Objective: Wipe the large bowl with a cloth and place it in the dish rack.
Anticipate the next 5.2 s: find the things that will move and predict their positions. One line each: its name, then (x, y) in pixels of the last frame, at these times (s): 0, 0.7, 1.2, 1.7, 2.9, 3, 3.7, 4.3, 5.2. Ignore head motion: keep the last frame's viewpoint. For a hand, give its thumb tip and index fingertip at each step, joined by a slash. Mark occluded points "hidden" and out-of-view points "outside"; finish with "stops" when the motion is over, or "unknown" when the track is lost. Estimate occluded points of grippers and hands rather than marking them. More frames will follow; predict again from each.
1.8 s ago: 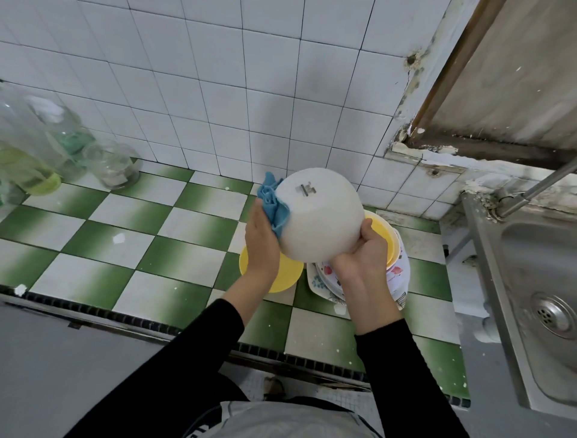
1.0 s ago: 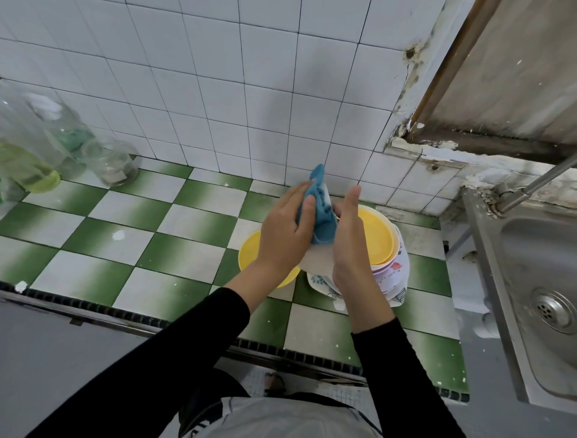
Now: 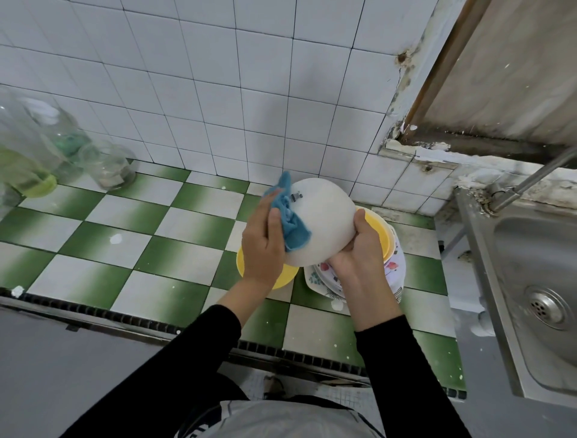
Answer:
large white bowl: (317, 221) (319, 245) (327, 221) (301, 227) (267, 211) (266, 210) (293, 212) (284, 206) (282, 204)
blue cloth: (289, 217) (284, 213) (307, 218) (284, 199) (278, 208) (279, 213) (271, 204) (283, 200) (300, 238)
left hand: (274, 207)/(284, 192) (285, 193)/(299, 209) (317, 235)/(316, 202) (274, 214)/(286, 178) (281, 236)/(297, 190) (281, 240)/(302, 198) (257, 169)/(283, 183) (283, 192)/(290, 188) (286, 250)/(299, 251)
right hand: (353, 208)/(338, 209) (352, 210)/(348, 216) (349, 214)/(332, 206) (349, 201)/(325, 212) (315, 206)/(269, 216) (310, 206)/(268, 215) (328, 213)/(288, 216) (320, 206)/(282, 208) (321, 207)/(295, 207)

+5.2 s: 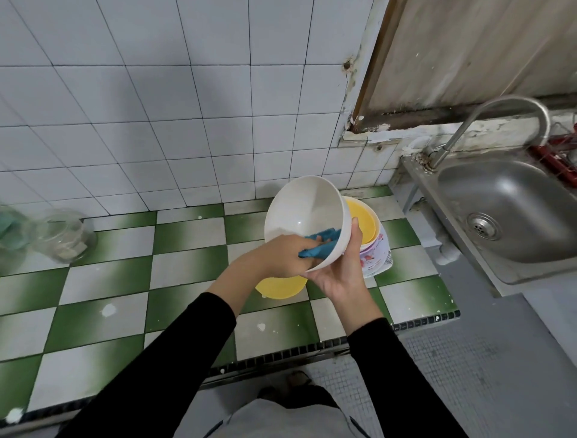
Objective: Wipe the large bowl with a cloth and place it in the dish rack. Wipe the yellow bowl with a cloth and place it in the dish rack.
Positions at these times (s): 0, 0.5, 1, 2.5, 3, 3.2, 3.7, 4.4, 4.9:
large white bowl: (307, 221) (408, 243) outside outside outside outside outside stops
blue cloth: (322, 244) (375, 249) (572, 301) outside outside outside outside outside outside
left hand: (316, 258)/(323, 254) (370, 236)/(380, 233) (568, 285)/outside outside outside outside outside outside outside
right hand: (345, 214)/(304, 218) (454, 246)/(402, 238) outside outside outside outside outside outside outside

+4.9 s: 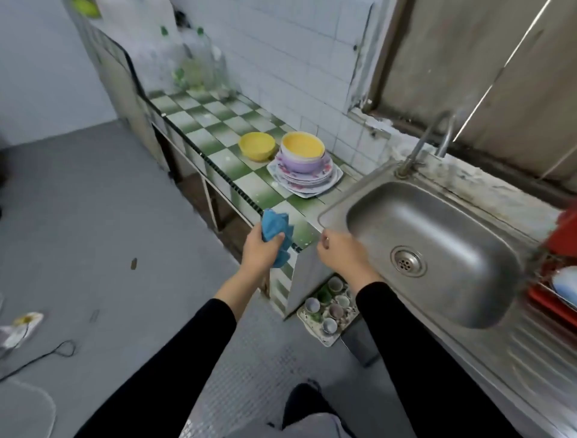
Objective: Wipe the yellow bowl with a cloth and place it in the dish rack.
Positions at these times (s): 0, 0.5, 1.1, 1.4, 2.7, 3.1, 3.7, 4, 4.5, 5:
blue cloth: (278, 235) (238, 184) (232, 145) (233, 135) (237, 96) (262, 97) (330, 148) (357, 174) (367, 180) (357, 172)
yellow bowl: (257, 145) (257, 145) (257, 145) (257, 145) (267, 121) (289, 109) (357, 171) (379, 199) (386, 206) (384, 182)
left hand: (281, 233)/(276, 226) (241, 182)/(236, 177) (234, 143)/(231, 141) (234, 131)/(233, 131) (239, 92)/(239, 92) (264, 92)/(265, 91) (334, 144)/(336, 144) (360, 168)/(363, 169) (370, 175)/(374, 175) (360, 168)/(364, 168)
right hand: (323, 242)/(324, 242) (278, 180)/(280, 181) (259, 156)/(263, 158) (255, 151)/(265, 157) (267, 131)/(277, 133) (290, 125)/(295, 124) (353, 189)/(362, 200) (384, 214)/(396, 229) (386, 214)/(405, 229) (362, 204)/(403, 200)

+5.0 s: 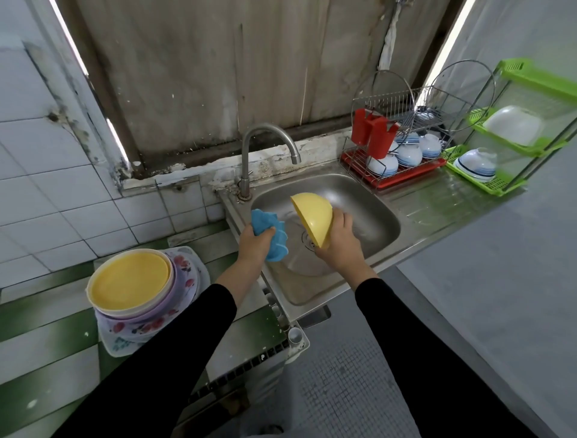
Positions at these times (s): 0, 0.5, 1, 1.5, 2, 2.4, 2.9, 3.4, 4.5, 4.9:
blue cloth: (270, 234) (205, 240) (107, 247) (130, 285) (92, 258) (110, 299) (86, 259) (82, 301) (104, 297) (33, 288)
yellow bowl: (313, 218) (260, 239) (147, 261) (104, 271) (76, 289) (92, 279) (75, 288) (84, 280) (97, 273) (92, 250)
left hand: (273, 229)/(265, 224) (206, 232)/(198, 232) (116, 256)/(105, 247) (130, 297)/(139, 302) (121, 275)/(104, 246) (113, 301)/(118, 316) (108, 281)/(96, 247) (93, 314)/(94, 325) (98, 315)/(106, 305) (68, 271)/(69, 267)
right hand: (313, 249)/(332, 214) (273, 237)/(275, 236) (168, 230)/(169, 239) (130, 237)/(130, 259) (109, 243)/(105, 255) (110, 233)/(121, 256) (110, 240)/(102, 255) (102, 233)/(122, 249) (122, 231)/(131, 250) (151, 246)/(129, 271)

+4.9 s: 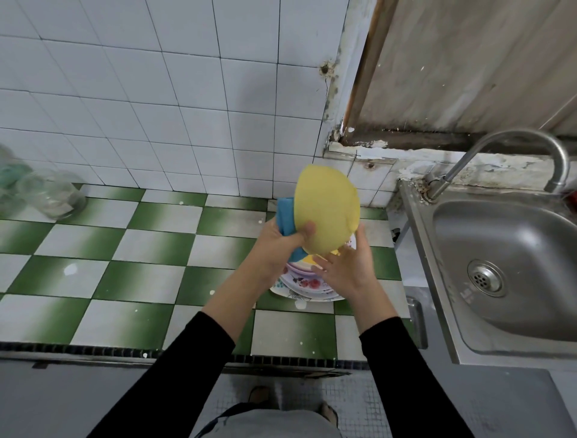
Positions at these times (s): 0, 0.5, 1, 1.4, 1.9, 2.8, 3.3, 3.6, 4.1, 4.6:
blue cloth: (288, 226) (283, 257) (314, 206) (314, 204) (282, 198) (311, 204) (272, 208) (285, 215) (302, 212) (275, 250)
yellow bowl: (326, 209) (332, 221) (323, 235) (326, 236) (319, 233) (319, 235) (315, 233) (319, 226) (316, 245) (316, 234)
left hand: (322, 226)/(313, 218) (268, 233)/(284, 237) (323, 217)/(321, 203) (325, 223)/(320, 190) (286, 195)/(293, 203) (318, 230)/(320, 195) (279, 199)/(286, 205) (301, 225)/(295, 203) (315, 229)/(316, 200) (271, 211)/(282, 213)
right hand: (360, 222)/(323, 232) (372, 232)/(354, 219) (331, 217)/(316, 225) (340, 204)/(320, 210) (350, 204)/(333, 210) (328, 204)/(310, 203) (350, 212)/(337, 210) (349, 223)/(328, 218) (323, 213)/(305, 218) (355, 220)/(343, 214)

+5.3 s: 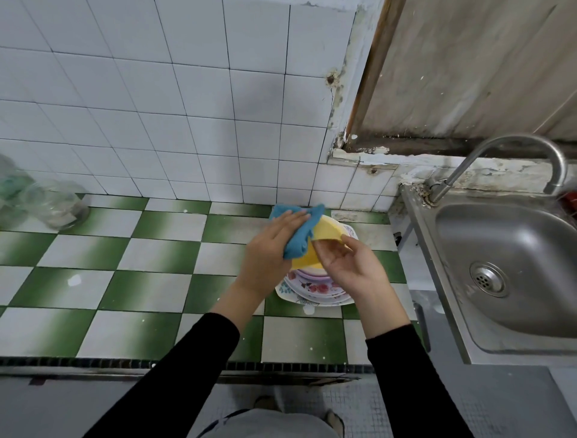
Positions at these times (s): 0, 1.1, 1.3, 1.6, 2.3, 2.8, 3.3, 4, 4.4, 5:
blue cloth: (299, 228) (259, 213) (276, 245) (290, 254) (283, 208) (307, 248) (317, 263) (440, 281) outside outside
yellow bowl: (315, 239) (307, 246) (289, 241) (300, 240) (305, 252) (315, 242) (319, 238) (512, 297) outside outside
left hand: (297, 243)/(302, 212) (273, 226)/(274, 222) (313, 250)/(303, 211) (318, 271)/(325, 251) (266, 184)/(280, 176) (289, 257)/(315, 226) (301, 281)/(322, 260) (450, 279)/(449, 266) outside outside
right hand: (337, 235)/(324, 232) (339, 239)/(296, 246) (326, 238)/(292, 238) (337, 237)/(299, 238) (336, 241)/(293, 245) (345, 238)/(299, 242) (354, 225)/(307, 240) (571, 311)/(506, 290) outside outside

